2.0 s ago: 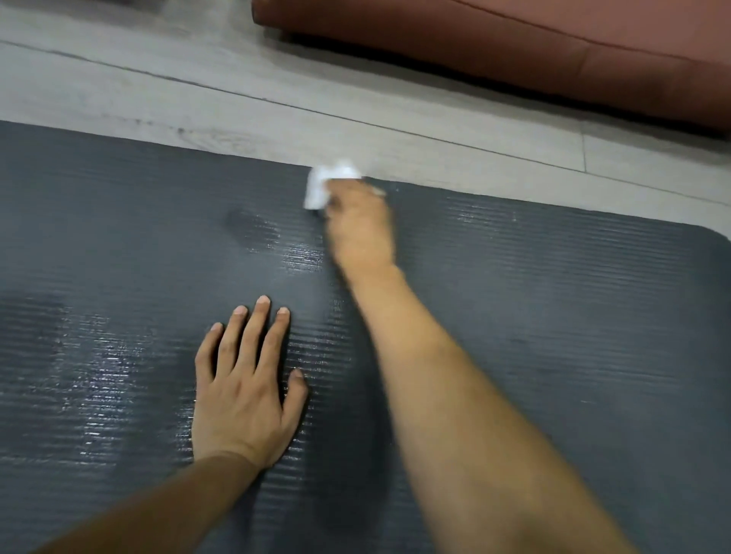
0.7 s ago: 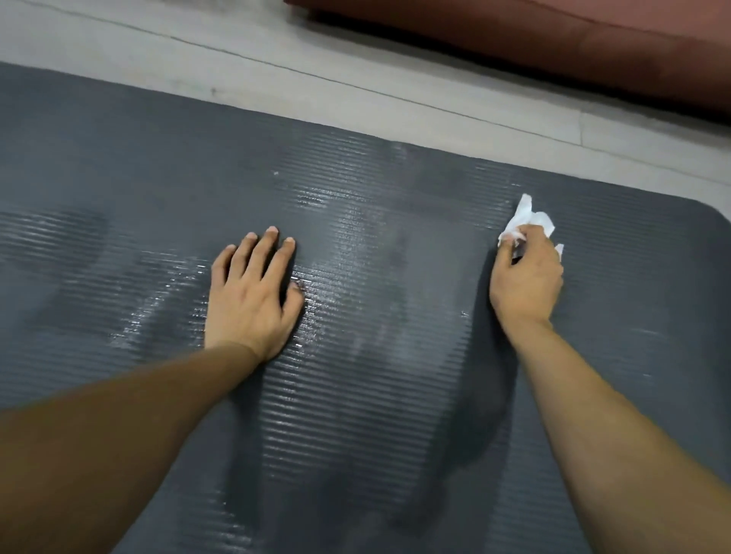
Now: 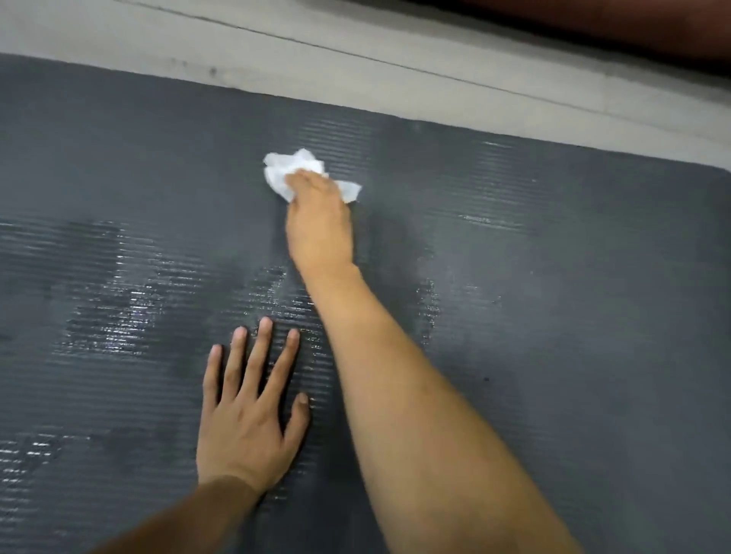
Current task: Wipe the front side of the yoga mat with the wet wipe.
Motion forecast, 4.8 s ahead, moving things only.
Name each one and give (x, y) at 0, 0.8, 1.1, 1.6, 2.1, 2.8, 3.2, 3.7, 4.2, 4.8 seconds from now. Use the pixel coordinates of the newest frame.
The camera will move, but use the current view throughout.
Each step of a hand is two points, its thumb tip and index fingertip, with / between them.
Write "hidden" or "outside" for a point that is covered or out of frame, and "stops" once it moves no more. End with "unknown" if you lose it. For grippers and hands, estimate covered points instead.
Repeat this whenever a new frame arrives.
white wet wipe: (299, 174) (249, 213) (549, 257) (272, 257) (305, 268) (573, 323) (250, 331) (556, 355) (393, 315) (370, 374)
left hand: (295, 396)/(285, 338) (297, 388)/(280, 338) (296, 388)/(283, 330) (295, 389)/(278, 334) (296, 389)/(281, 333) (299, 389)/(288, 332) outside/(269, 506) outside/(271, 497) stops
right hand: (304, 212)/(291, 195) (258, 244)/(242, 233) (547, 284)/(538, 260) (295, 281)/(282, 273) (319, 300)/(309, 282) (568, 355)/(569, 330) (261, 372)/(241, 353) (560, 389)/(568, 360) (408, 346)/(396, 324) (391, 401)/(377, 388)

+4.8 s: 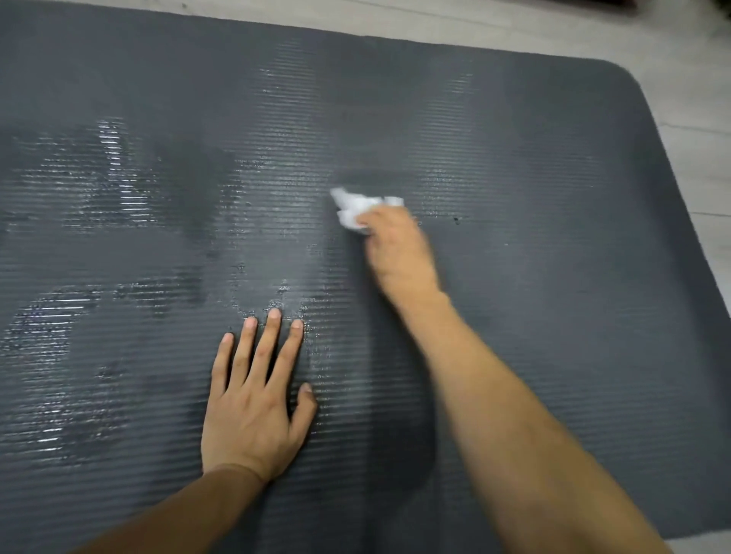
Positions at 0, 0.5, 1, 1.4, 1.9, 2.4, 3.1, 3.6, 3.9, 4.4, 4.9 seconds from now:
white wet wipe: (361, 209) (264, 240) (394, 222) (535, 256) (368, 275) (269, 311) (272, 355) (291, 362) (525, 350) (389, 385) (305, 451)
left hand: (299, 385)/(290, 327) (300, 385)/(288, 327) (301, 381)/(289, 324) (301, 382)/(289, 324) (289, 432)/(285, 355) (268, 548)/(257, 429) (266, 545)/(261, 430) (267, 548)/(262, 430) (268, 549)/(265, 430) outside/(265, 432) outside/(265, 438)
right hand: (381, 230)/(369, 222) (267, 267)/(255, 259) (405, 244)/(392, 228) (532, 279)/(522, 261) (383, 292)/(372, 280) (280, 347)/(259, 342) (285, 389)/(260, 370) (301, 402)/(291, 383) (530, 384)/(516, 361) (412, 420)/(392, 398) (326, 493)/(302, 470)

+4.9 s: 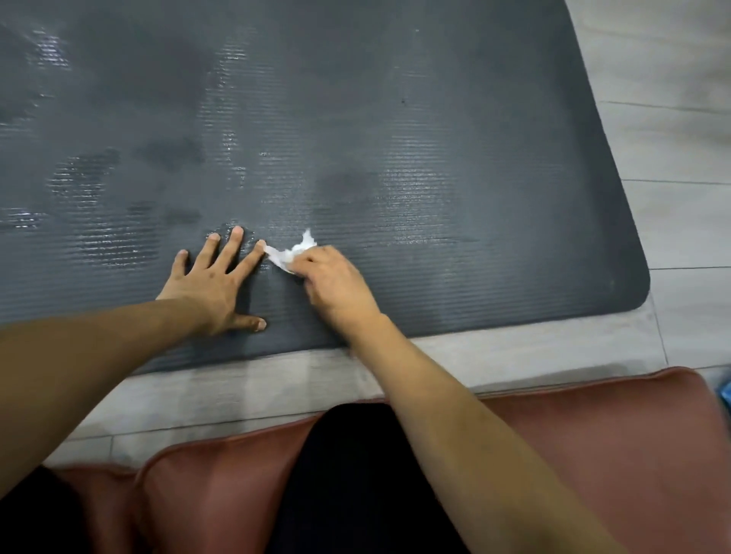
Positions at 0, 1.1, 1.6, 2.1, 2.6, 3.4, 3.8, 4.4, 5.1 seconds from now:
white wet wipe: (291, 252) (306, 309) (396, 289) (526, 298) (321, 280) (214, 13) (219, 35) outside outside
left hand: (271, 323)/(262, 238) (273, 326)/(262, 238) (275, 328)/(264, 239) (272, 327)/(262, 240) (270, 324)/(258, 238) (120, 133)/(117, 112) (111, 73)/(100, 47) (119, 75)/(106, 43) (119, 78)/(105, 44)
right hand: (308, 277)/(291, 270) (330, 334)/(318, 329) (394, 319)/(391, 313) (528, 316)/(531, 310) (325, 298)/(324, 297) (226, 41)/(221, 32) (221, 50)/(226, 49) outside outside

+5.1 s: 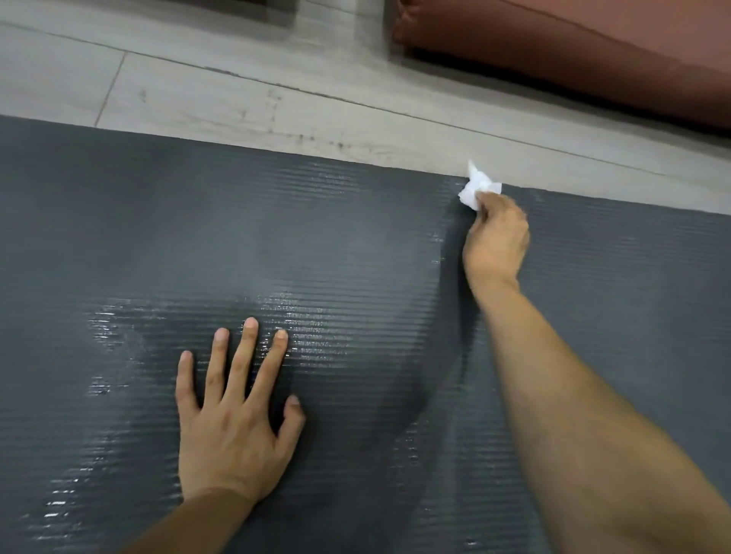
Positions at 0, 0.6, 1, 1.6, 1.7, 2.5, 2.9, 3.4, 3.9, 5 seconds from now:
white wet wipe: (479, 187) (495, 217) (308, 222) (364, 242) (483, 250) (494, 282) (461, 281) (454, 308) (285, 357) (201, 423)
left hand: (286, 398)/(271, 336) (287, 396)/(272, 336) (285, 396)/(270, 336) (288, 394)/(271, 335) (287, 392)/(271, 333) (290, 394)/(276, 335) outside/(246, 481) outside/(245, 483) outside/(245, 483) outside/(236, 488)
right hand: (487, 217)/(472, 206) (503, 253)/(491, 234) (330, 252)/(312, 237) (383, 281)/(365, 259) (488, 287)/(477, 265) (497, 322)/(487, 292) (460, 312)/(448, 285) (469, 347)/(454, 315) (331, 413)/(288, 384) (234, 458)/(194, 426)

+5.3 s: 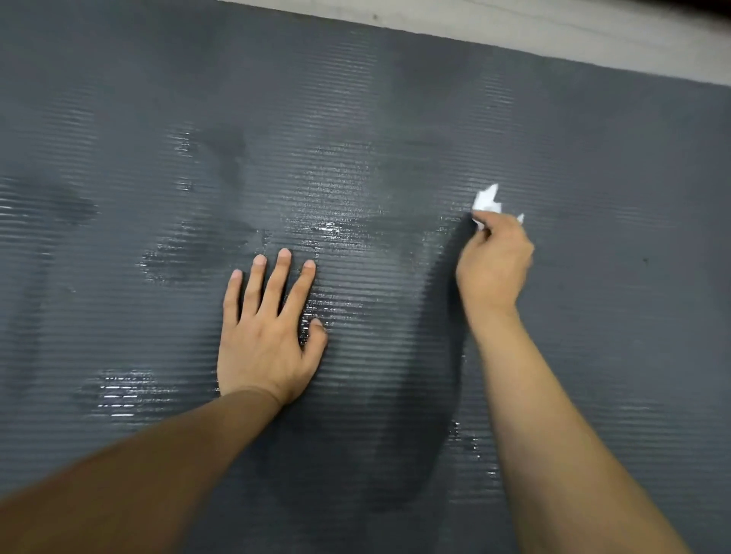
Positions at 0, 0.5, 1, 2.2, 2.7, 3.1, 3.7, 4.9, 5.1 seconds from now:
white wet wipe: (489, 203) (513, 234) (344, 244) (262, 318) (294, 339) (545, 364) (522, 391) (504, 446) (492, 464)
left hand: (313, 319)/(303, 264) (297, 456)/(295, 389) (296, 476)/(293, 409) (293, 476)/(285, 413) (300, 506)/(291, 421) outside/(289, 488) outside/(290, 497) outside/(279, 486) outside/(281, 485)
right hand: (487, 244)/(475, 223) (515, 268)/(500, 237) (371, 275)/(345, 243) (286, 349)/(259, 322) (310, 381)/(289, 363) (556, 406)/(538, 369) (546, 418)/(527, 393) (528, 488)/(512, 457) (504, 514)/(499, 484)

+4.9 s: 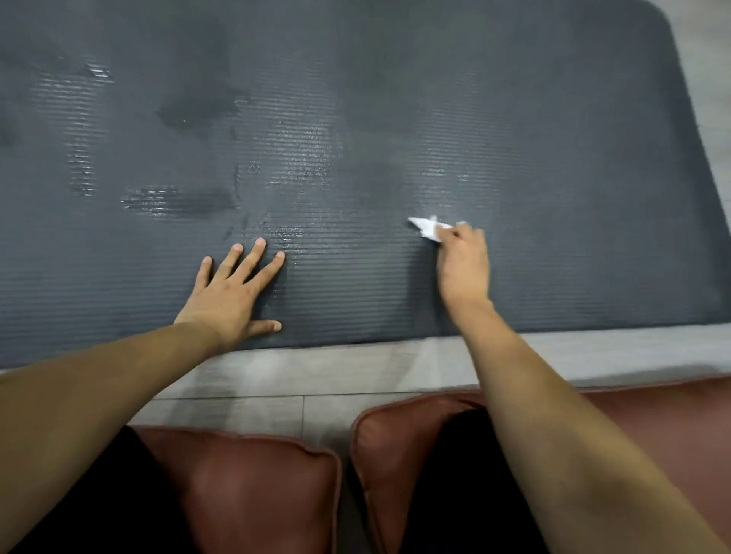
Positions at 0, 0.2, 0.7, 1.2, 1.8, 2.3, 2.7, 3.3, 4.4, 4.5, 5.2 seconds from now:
white wet wipe: (431, 227) (422, 236) (466, 257) (426, 287) (379, 285) (276, 263) (286, 203) (217, 203) (260, 47) outside outside
left hand: (284, 322)/(278, 247) (285, 321)/(280, 247) (285, 322)/(280, 248) (286, 323)/(281, 248) (285, 321)/(280, 248) (279, 322)/(258, 248) (218, 262)/(210, 227) (176, 202)/(175, 180) (145, 61)/(141, 30) stops
right hand: (447, 249)/(437, 236) (431, 264)/(429, 252) (488, 281)/(480, 271) (449, 297)/(443, 284) (401, 286)/(395, 282) (291, 268)/(285, 267) (309, 223)/(300, 213) (230, 209)/(224, 205) (274, 53)/(267, 33) outside outside

